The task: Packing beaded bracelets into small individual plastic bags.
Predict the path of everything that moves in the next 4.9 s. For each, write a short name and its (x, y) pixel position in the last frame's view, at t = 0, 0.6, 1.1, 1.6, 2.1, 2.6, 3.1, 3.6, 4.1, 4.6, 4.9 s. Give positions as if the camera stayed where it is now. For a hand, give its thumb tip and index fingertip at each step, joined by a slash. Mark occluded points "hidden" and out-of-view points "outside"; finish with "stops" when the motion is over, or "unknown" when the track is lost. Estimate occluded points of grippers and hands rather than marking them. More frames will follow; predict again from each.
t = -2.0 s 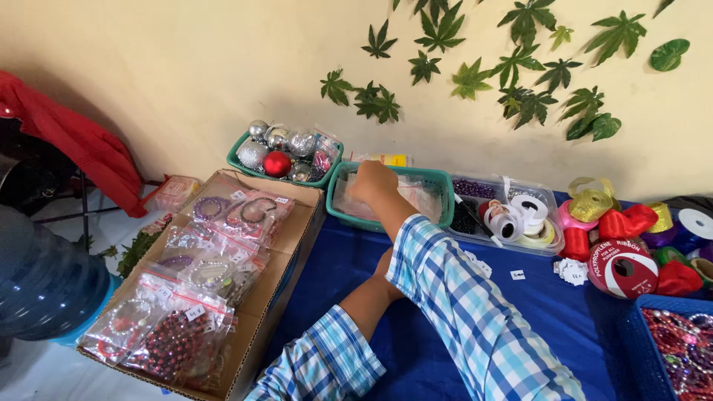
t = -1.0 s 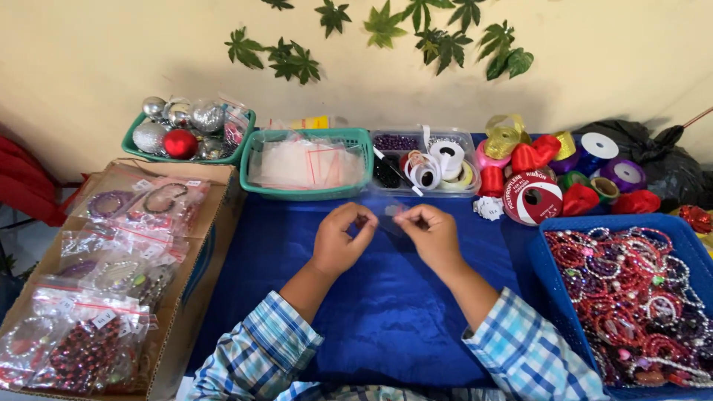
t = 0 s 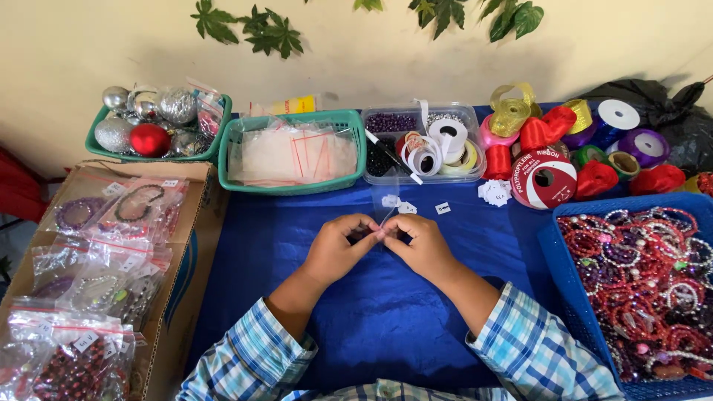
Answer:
small clear zip bag: (384, 206) (385, 203) (382, 229) (374, 230) (364, 248) (370, 234) (375, 234) (375, 236) (373, 241) (369, 255) (369, 255)
pink, red and white bead strand: hidden hidden hidden hidden hidden hidden (605, 235) (598, 211) (523, 186) (476, 180) (431, 179)
left hand: (380, 235)/(377, 231) (361, 225)/(355, 221) (373, 233)/(368, 218) (361, 219)/(364, 214) (361, 219)/(358, 214) (359, 215)/(353, 201) (361, 216)/(355, 203) (362, 216)/(357, 203) (367, 220)/(360, 204) (427, 253)/(421, 203) (467, 237)/(474, 222)
right hand: (383, 239)/(384, 234) (408, 208)/(413, 204) (401, 219)/(398, 215) (393, 224)/(393, 217) (361, 221)/(359, 216) (517, 203)/(525, 192) (595, 244)/(603, 232) (635, 202)/(632, 206) (525, 139)/(518, 146) (469, 139)/(465, 144) (428, 127)/(421, 135)

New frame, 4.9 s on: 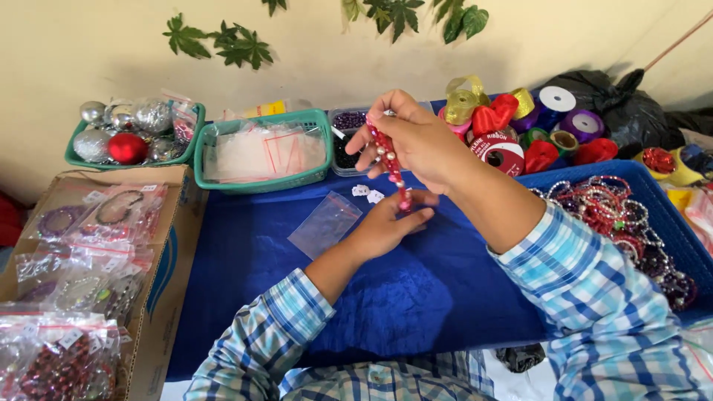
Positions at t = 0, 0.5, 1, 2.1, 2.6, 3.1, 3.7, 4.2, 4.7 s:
pink, red and white bead strand: (389, 162) (386, 167) (373, 218) (358, 219) (353, 215) (339, 202) (361, 222) stops
left hand: (428, 214)/(435, 202) (338, 193)/(339, 202) (336, 202)/(336, 214) (366, 238)/(366, 209) (340, 211)/(357, 193) (335, 211)/(332, 172) (361, 232)/(371, 230) (354, 221)/(350, 217) (350, 224)/(345, 215)
right hand: (376, 111)/(371, 119) (433, 90)/(431, 93) (384, 200)/(391, 191) (363, 230)/(358, 217) (369, 221)/(367, 202) (361, 232)/(358, 223) (372, 208)/(368, 193) (369, 226)/(373, 218) (365, 228)/(368, 229)

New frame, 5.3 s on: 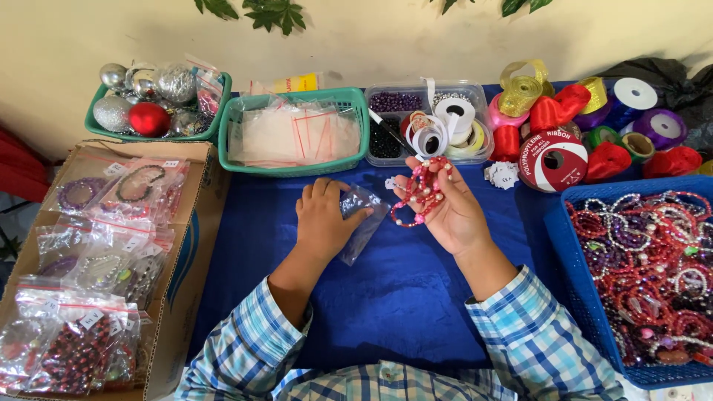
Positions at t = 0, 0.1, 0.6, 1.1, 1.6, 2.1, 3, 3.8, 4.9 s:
small clear zip bag: (363, 225) (367, 234) (400, 245) (386, 259) (393, 259) (391, 257) (389, 249) (387, 243) (379, 240)
pink, red and white bead strand: (420, 192) (421, 191) (437, 182) (440, 187) (424, 198) (416, 195) (408, 206) (396, 217) (383, 214)
left hand: (369, 213)/(345, 188) (371, 212)/(356, 198) (384, 218)/(380, 216) (393, 238)/(391, 210) (392, 239)/(397, 216) (390, 219)/(397, 216) (394, 233)/(391, 207) (392, 231)/(385, 199) (390, 222)/(392, 194)
right hand: (445, 172)/(431, 168) (448, 170)/(434, 167) (471, 161)/(454, 153) (475, 162)/(459, 156) (450, 174)/(433, 175) (435, 178)/(416, 162) (418, 186)/(408, 183) (405, 202)/(407, 192) (396, 206)/(401, 183)

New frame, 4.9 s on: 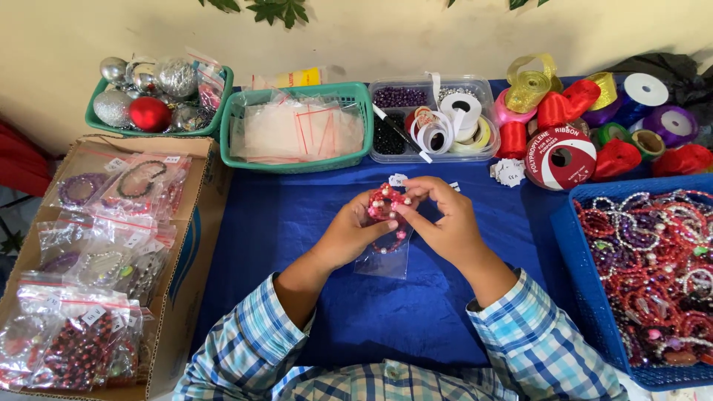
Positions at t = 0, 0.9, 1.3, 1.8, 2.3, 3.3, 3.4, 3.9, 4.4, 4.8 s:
small clear zip bag: (383, 247) (379, 235) (398, 215) (388, 216) (389, 207) (383, 229) (384, 233) (384, 236) (365, 219) (320, 217)
pink, red and white bead strand: (387, 215) (380, 213) (396, 210) (388, 219) (388, 209) (383, 234) (384, 236) (384, 242) (365, 226) (320, 226)
left hand: (394, 223)/(396, 194) (387, 209)/(385, 187) (384, 208)/(389, 182) (368, 198)/(388, 196) (369, 200)/(385, 192) (373, 201)/(377, 202) (377, 204)/(381, 204) (382, 210)/(382, 208) (365, 215)/(357, 182) (318, 211)/(307, 189)
right hand: (400, 207)/(406, 184) (397, 210)/(400, 197) (420, 196)/(417, 190) (418, 198)/(420, 181) (419, 195)/(414, 190) (401, 205)/(397, 201) (398, 208)/(394, 204) (394, 210)/(390, 206) (395, 209)/(397, 187) (397, 209)/(400, 193)

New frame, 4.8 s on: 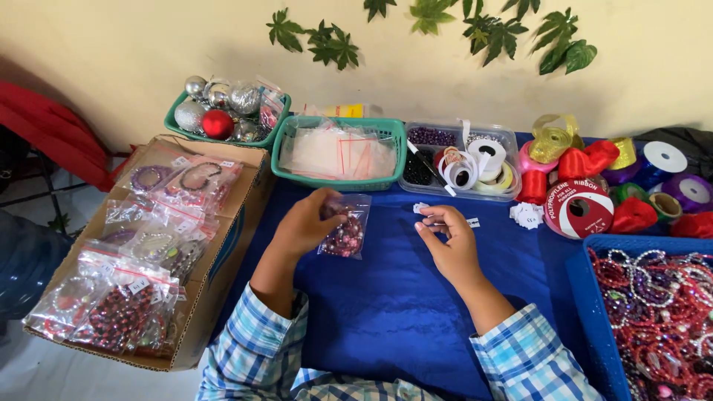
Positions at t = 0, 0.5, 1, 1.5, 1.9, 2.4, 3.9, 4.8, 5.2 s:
pink, red and white bead strand: (344, 233) (348, 227) (343, 218) stops
small clear zip bag: hidden hidden hidden hidden (352, 134) (372, 140) (405, 243) (397, 239) (398, 245)
left hand: (344, 218)/(338, 198) (358, 252)/(352, 209) (359, 200)/(352, 181) (351, 152)/(336, 134) (344, 137)/(341, 136) (373, 146)/(371, 143) (407, 226)/(408, 221) (402, 215)/(400, 220) (402, 215)/(403, 214)
right hand: (418, 226)/(422, 211) (417, 224)/(420, 212) (415, 224)/(417, 213) (414, 224)/(416, 215) (414, 224)/(416, 216) (420, 218)/(421, 209) (414, 234)/(421, 233) (413, 232)/(413, 225) (415, 234)/(410, 213)

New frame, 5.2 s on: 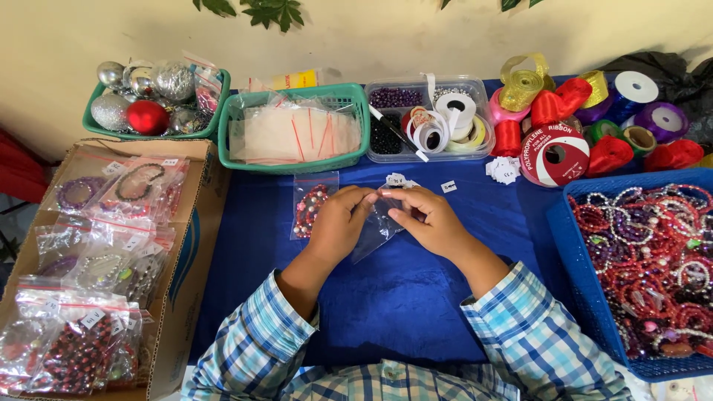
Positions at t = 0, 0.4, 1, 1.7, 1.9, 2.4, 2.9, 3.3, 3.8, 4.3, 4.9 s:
red beaded bracelet: hidden hidden hidden hidden (603, 211) (597, 197) (495, 187) (367, 183) (377, 200) (382, 194) (409, 180)
left hand: (375, 197)/(377, 195) (379, 202)/(379, 198) (375, 202)/(373, 199) (376, 203)/(373, 200) (375, 202)/(373, 200) (377, 203)/(375, 200) (385, 209)/(380, 184) (371, 199)/(373, 175) (360, 188)/(367, 193) (363, 188)/(368, 193) (384, 220)/(375, 205)
right hand: (392, 214)/(383, 194) (392, 205)/(388, 197) (465, 160)/(477, 133) (594, 232)/(590, 221) (596, 218)/(593, 211) (604, 199)/(605, 179) (491, 177)/(489, 156) (363, 179)/(352, 159) (391, 197)/(388, 188) (405, 191)/(400, 181) (437, 177)/(433, 165)

